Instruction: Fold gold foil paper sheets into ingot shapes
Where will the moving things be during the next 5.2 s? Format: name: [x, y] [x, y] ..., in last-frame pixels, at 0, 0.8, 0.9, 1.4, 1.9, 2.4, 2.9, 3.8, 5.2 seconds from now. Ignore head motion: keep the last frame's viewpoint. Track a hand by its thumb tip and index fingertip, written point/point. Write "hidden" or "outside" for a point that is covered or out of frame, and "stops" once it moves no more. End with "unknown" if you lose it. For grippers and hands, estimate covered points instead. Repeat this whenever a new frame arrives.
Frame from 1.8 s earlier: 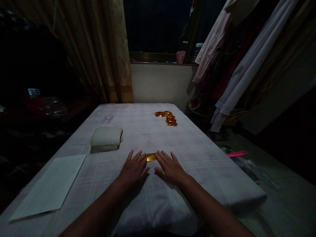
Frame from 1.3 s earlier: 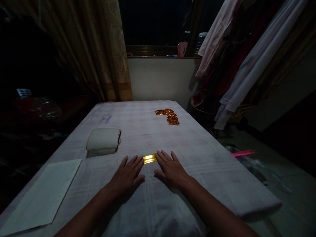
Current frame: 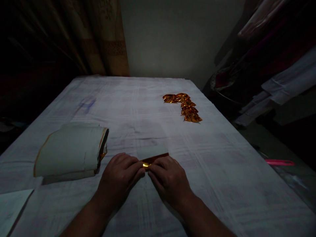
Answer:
left hand: [145, 170]/[143, 169] [142, 165]/[141, 167] [143, 164]/[141, 168] [142, 163]/[140, 167] [142, 163]/[140, 167] [140, 163]/[139, 165] [140, 163]/[139, 165] [146, 177]/[152, 170] [145, 181]/[149, 167]
right hand: [151, 170]/[148, 171] [153, 166]/[153, 171] [153, 165]/[153, 171] [154, 165]/[153, 170] [154, 165]/[154, 170] [149, 165]/[151, 168] [155, 170]/[150, 171] [156, 178]/[149, 170] [159, 179]/[150, 171]

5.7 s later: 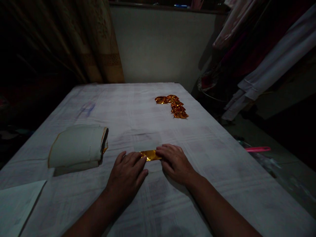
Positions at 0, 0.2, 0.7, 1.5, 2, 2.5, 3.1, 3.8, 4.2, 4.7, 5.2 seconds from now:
left hand: [144, 167]/[148, 160] [140, 165]/[144, 160] [142, 160]/[144, 158] [148, 173]/[151, 163] [148, 174]/[153, 163] [148, 173]/[155, 162] stops
right hand: [165, 161]/[155, 153] [160, 165]/[153, 157] [157, 163]/[151, 158] [154, 164]/[153, 162] [158, 159]/[156, 159] [156, 158]/[158, 160] [157, 156]/[158, 160] [157, 158]/[156, 158] [156, 158]/[156, 159] [163, 157]/[156, 158] [158, 157]/[156, 158]

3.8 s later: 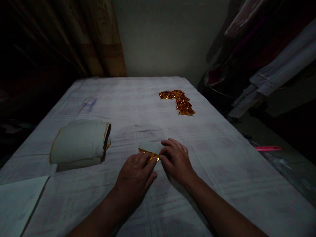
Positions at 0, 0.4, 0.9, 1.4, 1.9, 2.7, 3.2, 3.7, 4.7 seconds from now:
left hand: [153, 171]/[158, 160] [153, 170]/[158, 160] [153, 171]/[158, 161] [154, 172]/[160, 160] [151, 172]/[157, 163] [154, 173]/[158, 162] [151, 174]/[157, 164] [148, 170]/[152, 166] [146, 167]/[151, 164]
right hand: [161, 155]/[160, 156] [160, 156]/[161, 157] [168, 155]/[160, 155] [162, 155]/[160, 156] [162, 156]/[160, 156] [163, 155]/[161, 156] [161, 156]/[160, 156] [173, 156]/[163, 149] [157, 167]/[156, 167]

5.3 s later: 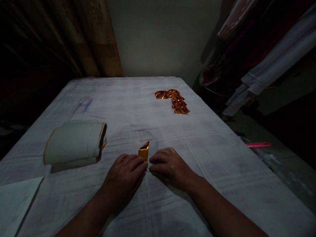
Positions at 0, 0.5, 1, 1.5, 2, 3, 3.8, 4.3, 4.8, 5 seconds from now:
left hand: [146, 170]/[149, 166] [145, 172]/[149, 169] [141, 174]/[151, 168] [142, 174]/[151, 168] [142, 175]/[151, 169] [140, 178]/[151, 169] [140, 175]/[147, 174] [142, 174]/[145, 176] [141, 169]/[140, 168] [140, 167]/[141, 166]
right hand: [150, 171]/[151, 172] [154, 164]/[153, 165] [153, 160]/[155, 162] [153, 159]/[154, 161] [152, 158]/[154, 161] [154, 157]/[158, 153] [164, 149]/[161, 145] [164, 150]/[160, 147] [159, 157]/[156, 157] [155, 160]/[153, 157]

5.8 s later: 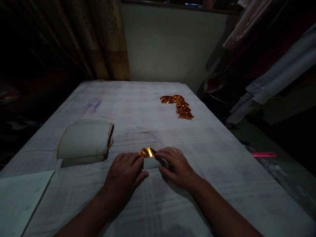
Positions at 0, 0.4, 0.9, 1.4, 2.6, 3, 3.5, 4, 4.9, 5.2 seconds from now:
left hand: [145, 170]/[143, 167] [144, 167]/[144, 162] [146, 169]/[151, 168] [148, 174]/[152, 175] [149, 174]/[156, 167] [150, 173]/[158, 166] [149, 174]/[157, 165] [149, 174]/[156, 165] [149, 174]/[158, 166] [151, 174]/[158, 167]
right hand: [162, 167]/[155, 156] [163, 166]/[153, 159] [156, 170]/[152, 167] [158, 165]/[156, 165] [162, 160]/[154, 157] [159, 160]/[153, 157] [159, 160]/[152, 157] [159, 160]/[152, 157] stops

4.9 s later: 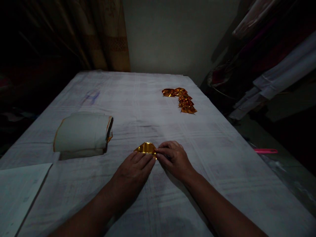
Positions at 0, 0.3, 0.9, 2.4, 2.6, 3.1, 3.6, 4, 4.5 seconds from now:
left hand: [148, 168]/[158, 161] [151, 169]/[158, 162] [147, 171]/[156, 164] [137, 160]/[139, 155] [139, 161]/[141, 158] [139, 162]/[143, 160] [138, 161]/[142, 159] [139, 162]/[141, 164] [139, 156]/[139, 155]
right hand: [157, 153]/[153, 152] [157, 153]/[154, 152] [156, 153]/[154, 152] [159, 156]/[156, 155] [157, 159]/[153, 158] [154, 166]/[150, 158] [155, 159]/[150, 156] [155, 159]/[152, 158] [156, 151]/[155, 152]

